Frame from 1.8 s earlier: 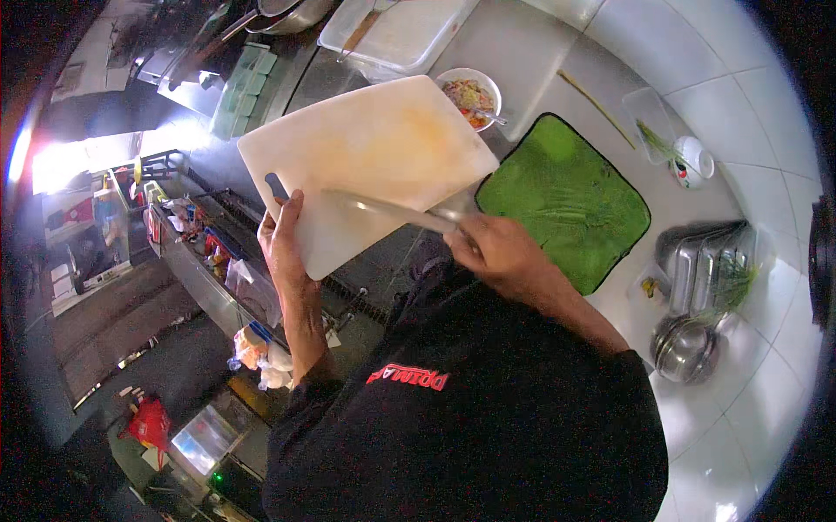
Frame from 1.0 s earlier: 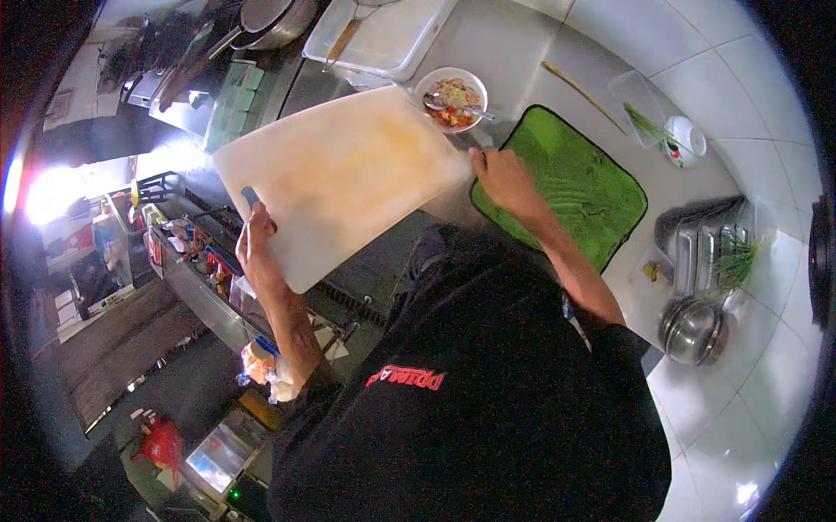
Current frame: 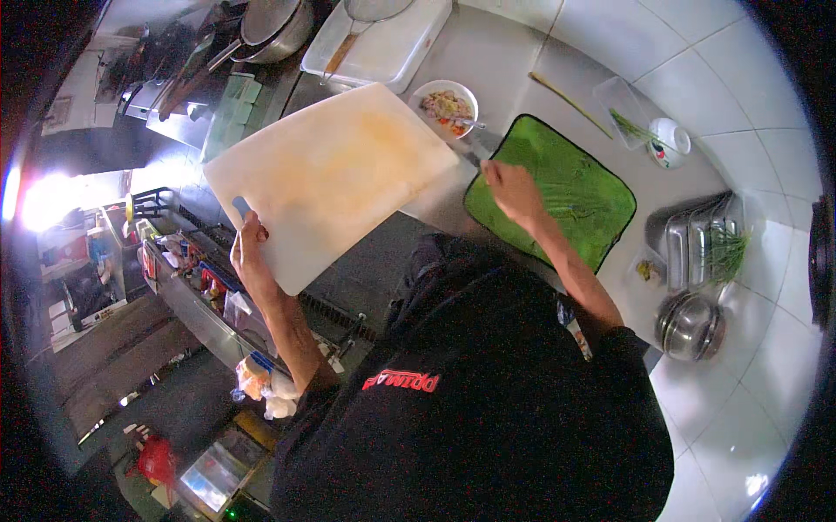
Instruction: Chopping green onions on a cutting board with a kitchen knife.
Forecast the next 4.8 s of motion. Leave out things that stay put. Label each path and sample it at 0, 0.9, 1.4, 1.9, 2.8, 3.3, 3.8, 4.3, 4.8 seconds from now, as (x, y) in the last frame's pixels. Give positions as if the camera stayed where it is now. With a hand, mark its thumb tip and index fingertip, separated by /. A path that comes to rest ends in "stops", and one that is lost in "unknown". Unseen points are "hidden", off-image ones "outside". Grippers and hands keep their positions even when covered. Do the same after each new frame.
white plastic cutting board: (329, 177) (301, 217) (317, 218) (496, 195) (554, 200) stops
kitchen knife: (462, 150) (509, 162) (493, 168) (637, 268) (624, 267) (596, 248) (590, 278) stops
long pale green stalk: (571, 104) (571, 104) (571, 104) (571, 104) (571, 104) (571, 104) (557, 102) (548, 209) (544, 216)
left hand: (248, 214)/(261, 232) (233, 263)/(247, 255) (235, 266)/(246, 253) (407, 193)/(412, 207) (498, 172)/(480, 170) (533, 101)/(536, 90) (518, 85)/(516, 80) (510, 220)/(522, 197) (548, 223)/(556, 214)
right hand: (482, 169)/(491, 180) (507, 177)/(509, 170) (512, 204)/(510, 182) (627, 285)/(633, 274) (613, 293)/(619, 282) (587, 277)/(590, 278) (577, 307)/(581, 307) (583, 299)/(589, 299) (575, 294)/(580, 296)

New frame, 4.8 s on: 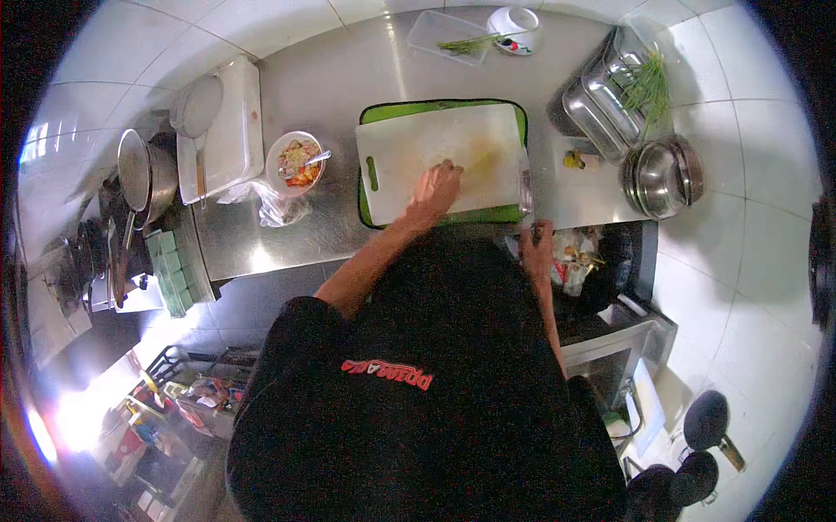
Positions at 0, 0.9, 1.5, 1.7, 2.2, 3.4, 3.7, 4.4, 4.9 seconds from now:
kitchen knife: (526, 196) (488, 160) (465, 167) (465, 166) (465, 167) (460, 157) (462, 150) (458, 153) (457, 167)
long pale green stalk: (451, 177) (419, 198) (415, 203) (415, 201) (419, 201) hidden hidden hidden hidden
left hand: (456, 182)/(458, 169) (446, 183)/(456, 173) (441, 197)/(456, 180) (442, 192)/(454, 179) (449, 190)/(453, 179) stops
right hand: (524, 226)/(533, 223) (500, 198)/(501, 167) (484, 215)/(484, 186) (484, 215)/(481, 178) (482, 211)/(481, 175) (480, 196)/(473, 157) (478, 192)/(473, 156) (476, 194)/(471, 155) (474, 208)/(470, 166)

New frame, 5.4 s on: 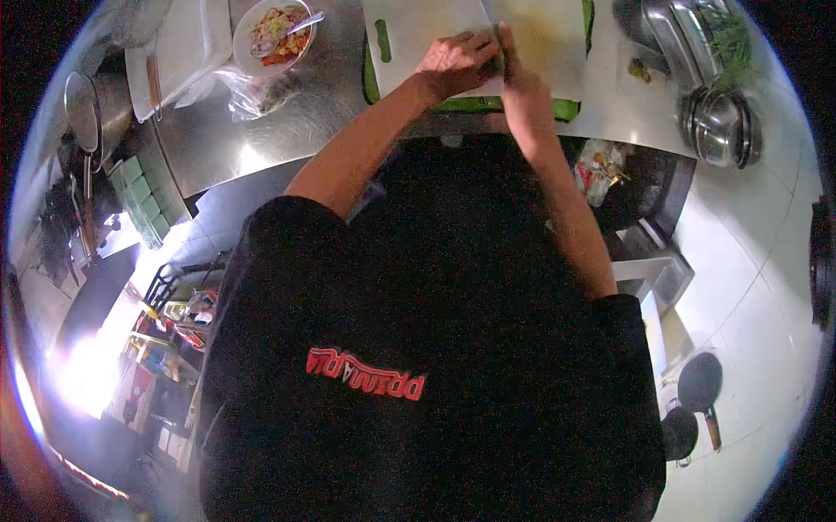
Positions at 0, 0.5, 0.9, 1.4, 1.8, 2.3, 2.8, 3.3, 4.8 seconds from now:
kitchen knife: (495, 25) (491, 31) (492, 42) (492, 28) (488, 32) (489, 41) (492, 48) (491, 43) (489, 42)
left hand: (488, 68)/(494, 52) (483, 68)/(487, 50) (483, 66)/(481, 45) (487, 68)/(485, 47) (484, 64)/(482, 40) (481, 64)/(477, 42) (487, 60)/(484, 40) (487, 60)/(480, 41) (468, 71)/(474, 52)

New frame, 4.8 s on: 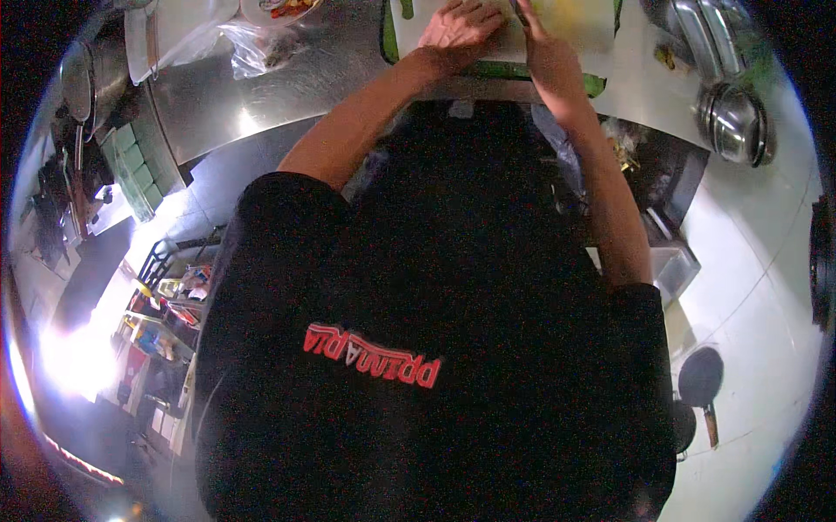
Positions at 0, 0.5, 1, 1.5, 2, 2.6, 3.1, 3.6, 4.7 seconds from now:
kitchen knife: (520, 10) (510, 10) (510, 4) (511, 17) (501, 8) (517, 12) (508, 19) outside (496, 6)
right hand: (534, 50)/(531, 3) (531, 65)/(527, 17) (530, 61)/(529, 9) (534, 63)/(529, 16) (529, 71)/(526, 21) (547, 53)/(530, 9) (533, 80)/(530, 27) (531, 59)/(524, 13) (531, 57)/(518, 7)

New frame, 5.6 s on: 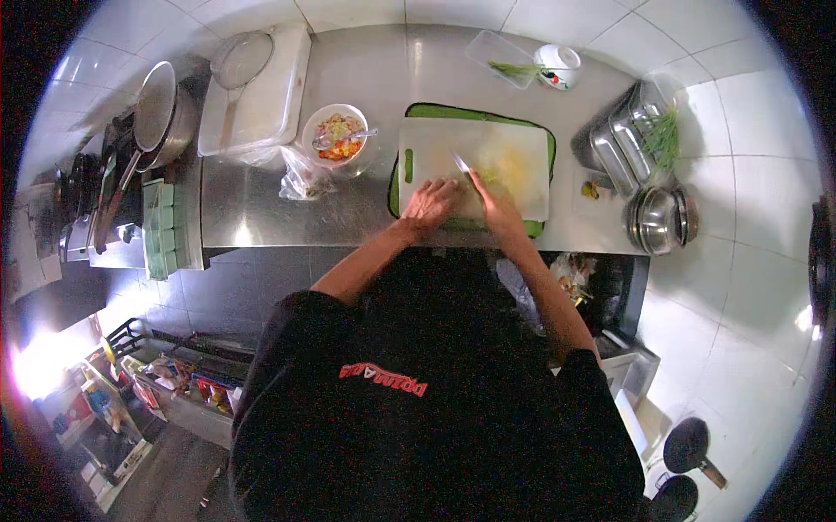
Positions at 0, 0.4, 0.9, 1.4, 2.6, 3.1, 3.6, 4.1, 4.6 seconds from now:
kitchen knife: (465, 171) (469, 183) (464, 171) (465, 176) (455, 174) (459, 172) (465, 179) (460, 176) (484, 157)
right hand: (484, 205)/(477, 172) (486, 229)/(485, 185) (473, 225)/(478, 178) (484, 213)/(478, 175) (474, 205)/(471, 171) (484, 215)/(478, 175) (483, 217)/(479, 181) (476, 219)/(476, 179) (489, 184)/(494, 152)

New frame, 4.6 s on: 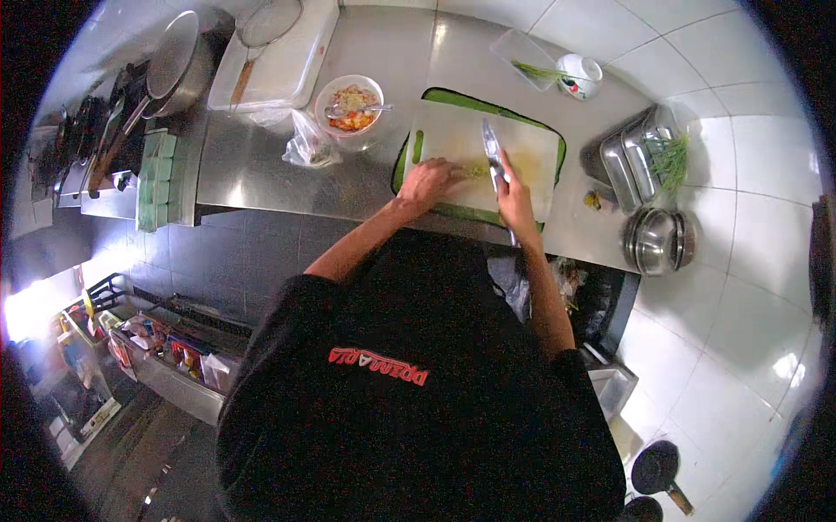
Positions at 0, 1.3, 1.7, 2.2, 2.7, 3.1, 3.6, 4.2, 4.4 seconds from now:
kitchen knife: (492, 150) (497, 160) (474, 159) (486, 158) (489, 160) (489, 166) (486, 154) stops
long pale green stalk: hidden (425, 179) (438, 171) (460, 170) hidden hidden hidden hidden hidden
left hand: (455, 185)/(459, 174) (418, 189)/(416, 179) (431, 181)/(431, 172) (462, 179)/(464, 173) (467, 188)/(475, 179) (471, 191)/(480, 181) (470, 188)/(478, 178) stops
right hand: (494, 177)/(504, 147) (505, 195)/(507, 167) (480, 191)/(486, 163) (488, 206)/(498, 172) (493, 207)/(501, 173) (489, 218)/(497, 185) (492, 205)/(498, 168) (489, 206)/(496, 168) (486, 210)/(497, 172)

